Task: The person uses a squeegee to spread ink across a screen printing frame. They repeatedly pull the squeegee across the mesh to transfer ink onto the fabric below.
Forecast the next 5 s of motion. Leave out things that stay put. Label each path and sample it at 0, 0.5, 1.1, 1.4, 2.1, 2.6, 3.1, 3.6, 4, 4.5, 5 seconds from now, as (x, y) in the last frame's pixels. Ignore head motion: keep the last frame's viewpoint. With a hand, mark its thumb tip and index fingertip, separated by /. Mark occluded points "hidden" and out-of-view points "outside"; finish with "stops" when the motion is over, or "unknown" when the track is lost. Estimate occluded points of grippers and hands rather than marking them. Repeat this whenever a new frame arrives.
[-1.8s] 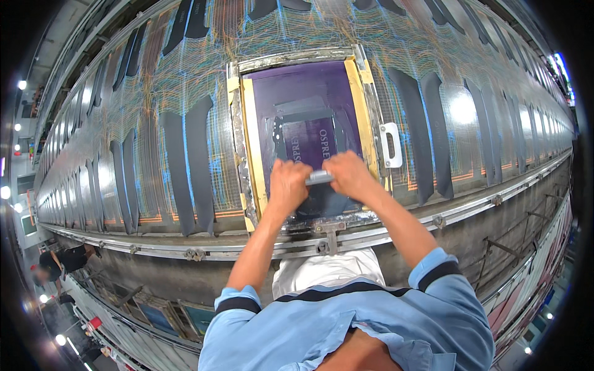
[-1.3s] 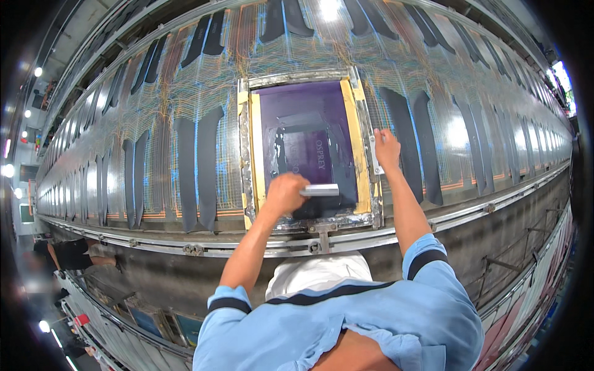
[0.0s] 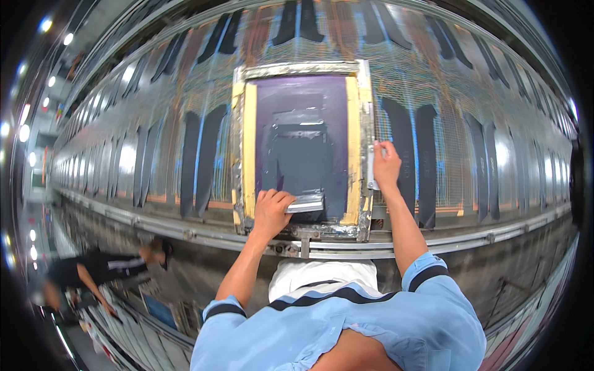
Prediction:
screen printing frame with purple mesh: (303, 147) (306, 144) (292, 131) (291, 131) (309, 150) (307, 152) (307, 152) (307, 152) (307, 152) (303, 150) (303, 150)
metal-handled squeegee: (299, 204) (284, 207) (267, 215) (266, 214) (306, 206) (307, 134) (310, 169) (310, 152) (309, 201) (296, 131) (303, 206)
left hand: (289, 211)/(294, 200) (271, 213)/(278, 202) (263, 217)/(269, 206) (259, 217)/(267, 204) (295, 211)/(298, 203) (299, 139)/(298, 133) (296, 174)/(299, 167) (298, 155)/(300, 151) (297, 203)/(301, 197) (291, 137)/(292, 129) (292, 210)/(297, 201)
right hand: (373, 141)/(375, 146) (362, 148)/(366, 148) (358, 149)/(362, 145) (357, 148)/(363, 145) (366, 144)/(373, 138) (320, 140)/(320, 132) (325, 172)/(322, 164) (323, 154)/(322, 150) (358, 142)/(369, 134) (373, 140)/(378, 144) (377, 136)/(383, 141)

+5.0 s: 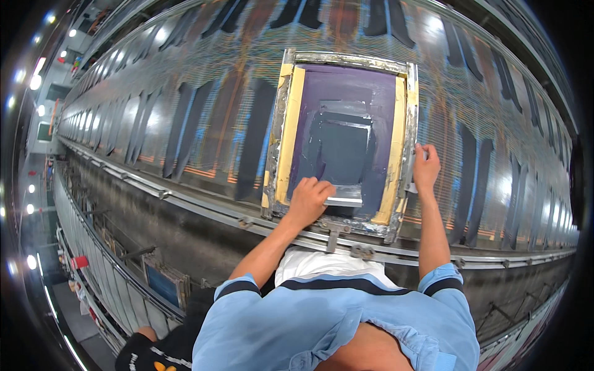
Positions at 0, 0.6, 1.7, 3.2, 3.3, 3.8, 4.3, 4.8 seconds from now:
metal-handled squeegee: (337, 197) (329, 220) (348, 131) (341, 150) (344, 133) (336, 203) (331, 188) (340, 147)
left hand: (324, 199)/(332, 191) (315, 223)/(325, 215) (342, 134)/(341, 130) (334, 151)/(334, 147) (337, 135)/(337, 132) (321, 202)/(333, 197) (324, 192)/(328, 183) (333, 152)/(332, 145)
right hand: (417, 144)/(420, 151) (415, 149)/(417, 153) (360, 142)/(362, 133) (412, 150)/(413, 154) (412, 149)/(412, 154) (422, 146)/(422, 152) (411, 149)/(409, 155) (403, 154)/(406, 158)

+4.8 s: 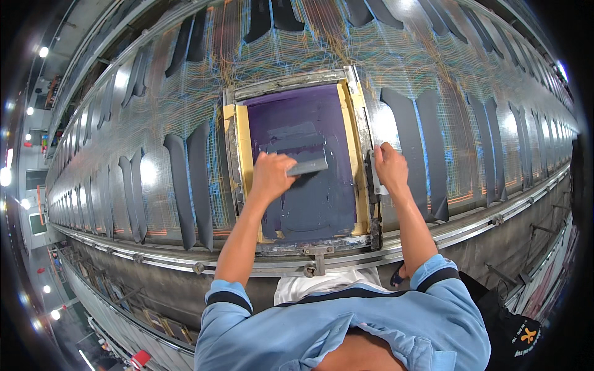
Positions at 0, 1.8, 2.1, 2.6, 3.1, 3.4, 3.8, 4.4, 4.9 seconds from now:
screen printing frame with purple mesh: (301, 160) (305, 161) (301, 157) (270, 163) (197, 175) (204, 174) (199, 175) stops
metal-handled squeegee: (303, 167) (315, 207) (299, 142) (283, 223) (200, 215) (201, 212) (192, 160) (199, 176) (198, 167)
left hand: (297, 175)/(293, 167) (302, 212)/(304, 204) (293, 153)/(292, 145) (268, 232)/(273, 222) (197, 222)/(195, 216) (199, 216)/(196, 211) (190, 165)/(187, 162) (193, 181)/(190, 178) (194, 176)/(191, 174)
right hand: (375, 146)/(380, 149) (384, 138)/(394, 138) (380, 143)/(385, 149) (354, 137)/(359, 142) (248, 156)/(254, 158) (255, 157)/(262, 157) (200, 165)/(202, 158) (210, 180)/(209, 175) (209, 174)/(209, 169)

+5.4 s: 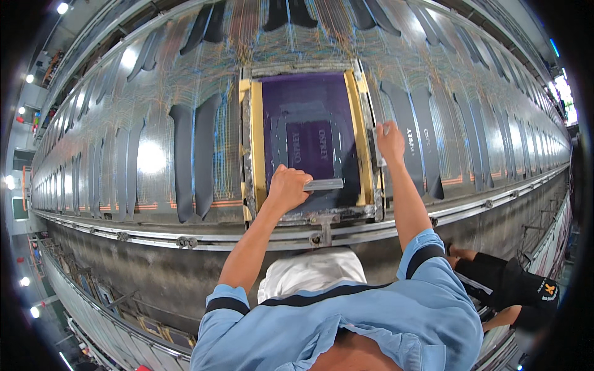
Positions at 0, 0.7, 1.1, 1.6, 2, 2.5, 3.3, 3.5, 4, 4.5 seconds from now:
screen printing frame with purple mesh: (309, 142) (306, 138) (212, 152) (213, 154) (209, 157) (209, 157) (209, 157) (209, 157) (210, 152) (185, 155)
metal-handled squeegee: (318, 185) (316, 184) (211, 197) (199, 181) (199, 137) (204, 178) (203, 196) (205, 197) (194, 139) (179, 206)
left hand: (307, 189)/(308, 183) (297, 190)/(306, 177) (205, 203)/(206, 193) (196, 186)/(193, 181) (194, 143)/(192, 141) (195, 181)/(194, 176) (193, 196)/(195, 187) (197, 203)/(198, 194) (190, 147)/(189, 140) (173, 214)/(173, 205)
right hand: (378, 124)/(386, 124) (379, 119)/(383, 123) (277, 129)/(284, 134) (263, 136)/(271, 139) (208, 142)/(211, 135) (219, 179)/(216, 175) (212, 202)/(213, 188) (228, 149)/(241, 140) (262, 133)/(269, 140) (229, 127)/(237, 136)

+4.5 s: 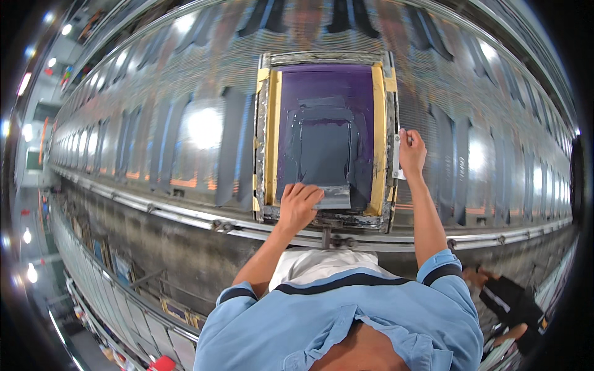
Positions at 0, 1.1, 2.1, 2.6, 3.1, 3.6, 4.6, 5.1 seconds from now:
screen printing frame with purple mesh: (326, 139) (253, 141) (251, 134) (245, 136) (245, 136) (245, 136) (252, 136) (232, 134)
metal-handled squeegee: (326, 198) (240, 184) (242, 159) (250, 121) (244, 181) (251, 115) (246, 125) (226, 188)
left hand: (312, 205)/(321, 195) (235, 179)/(242, 177) (235, 164)/(232, 156) (242, 128)/(241, 122) (233, 182)/(235, 177) (243, 121)/(240, 116) (238, 131)/(239, 124) (217, 190)/(220, 183)
right hand: (402, 129)/(404, 139) (314, 127)/(318, 133) (316, 127)/(320, 134) (254, 125)/(262, 119) (257, 187)/(253, 178) (259, 123)/(263, 118) (314, 132)/(319, 135) (296, 116)/(303, 119)

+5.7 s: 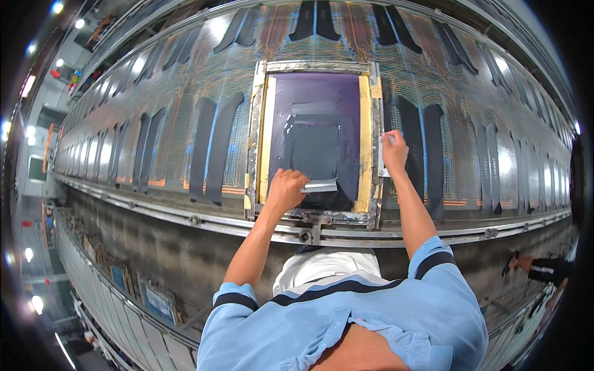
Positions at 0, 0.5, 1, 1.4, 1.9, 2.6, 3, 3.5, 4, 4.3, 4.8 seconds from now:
metal-handled squeegee: (313, 186) (320, 127) (319, 190) (321, 123) (317, 175) (318, 135) (320, 177) (308, 188) (314, 169) (319, 122) (316, 190)
left hand: (305, 194)/(306, 184) (308, 137)/(308, 129) (303, 190)/(307, 184) (311, 131)/(309, 122) (305, 173)/(307, 166) (307, 140)/(309, 133) (304, 178)/(314, 168) (298, 193)/(304, 183) (308, 173)/(308, 167) (308, 130)/(308, 123) (303, 190)/(307, 185)
right hand: (382, 134)/(385, 136) (329, 132)/(335, 126) (331, 192)/(329, 184) (330, 130)/(333, 126) (330, 175)/(328, 169) (382, 137)/(387, 142) (391, 132)/(396, 138) (380, 133)/(382, 138) (382, 136)/(385, 140) (328, 127)/(334, 119) (329, 194)/(329, 187)

